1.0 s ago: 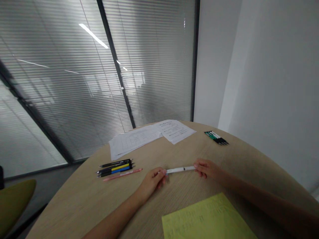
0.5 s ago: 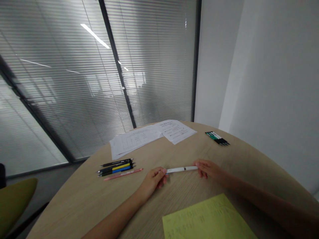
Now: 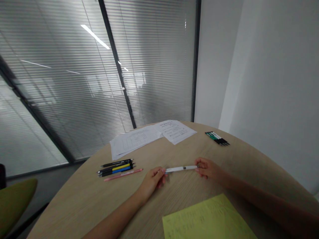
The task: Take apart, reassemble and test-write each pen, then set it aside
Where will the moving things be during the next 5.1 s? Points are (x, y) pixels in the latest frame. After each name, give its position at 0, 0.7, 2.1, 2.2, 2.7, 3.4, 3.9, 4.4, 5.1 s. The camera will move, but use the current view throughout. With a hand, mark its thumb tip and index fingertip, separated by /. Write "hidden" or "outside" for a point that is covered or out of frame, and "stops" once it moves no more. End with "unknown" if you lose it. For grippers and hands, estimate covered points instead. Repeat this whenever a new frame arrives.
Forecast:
white pen barrel: (172, 170) (169, 166) (161, 159) (161, 160) (162, 161) (159, 160) (159, 160) (158, 160) (157, 158)
short white pen end section: (191, 167) (193, 162) (197, 148) (196, 147) (195, 148) (193, 147) stops
thin pen ink refill: hidden (177, 164) (173, 156) (173, 156) (174, 158) (184, 151) (188, 152) (188, 152) (179, 155)
left hand: (167, 169)/(166, 179) (163, 166)/(164, 176) (155, 161)/(157, 168) (155, 161)/(157, 168) (154, 162)/(157, 169) (152, 161)/(154, 169) (153, 161)/(154, 170) (154, 161)/(154, 168) (152, 160)/(153, 166)
right hand: (194, 171)/(195, 168) (196, 162)/(197, 165) (200, 149)/(200, 150) (199, 149)/(199, 150) (198, 148)/(196, 146) (192, 150)/(189, 151) (193, 154)/(189, 154) (191, 155)/(188, 153) (188, 155)/(186, 158)

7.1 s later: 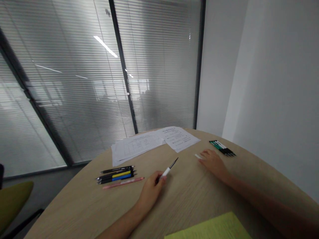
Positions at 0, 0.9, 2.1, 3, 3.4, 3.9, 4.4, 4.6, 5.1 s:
white pen barrel: (164, 174) (163, 177) (164, 179) (167, 181) (168, 181) (169, 182) stops
short white pen end section: (198, 157) (190, 166) (188, 169) (184, 175) (183, 176) (184, 179) stops
thin pen ink refill: (171, 166) (171, 173) (173, 176) (177, 178) hidden hidden hidden hidden hidden
left hand: (164, 177)/(166, 180) (161, 180)/(164, 178) (163, 182)/(166, 181) (166, 185)/(168, 183) (167, 185)/(169, 183) (167, 184)/(170, 183) (168, 186)/(170, 184) stops
right hand: (200, 159)/(199, 156) (193, 167)/(190, 166) (191, 170)/(188, 169) (187, 175)/(185, 175) (186, 177)/(185, 177) (186, 175)/(188, 181) (186, 177)/(190, 183) (186, 183)/(183, 176) (186, 184)/(184, 178)

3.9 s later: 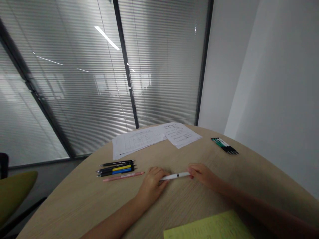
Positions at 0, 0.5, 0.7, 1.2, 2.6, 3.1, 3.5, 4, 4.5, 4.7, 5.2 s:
right hand: (187, 171)/(188, 177) (186, 173)/(190, 179) (186, 179)/(183, 172) (186, 180)/(184, 174) (185, 178)/(185, 173) (186, 180)/(185, 175) (186, 179)/(184, 173) (186, 177)/(189, 180) (187, 178)/(188, 177) (187, 176)/(189, 181) (187, 174)/(194, 187)

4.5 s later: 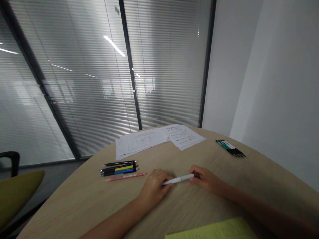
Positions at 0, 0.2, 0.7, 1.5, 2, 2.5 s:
right hand: (190, 180)/(192, 180) (190, 178)/(193, 183) (191, 176)/(199, 191) (189, 181)/(192, 180) (190, 178)/(193, 181) (188, 181)/(181, 174)

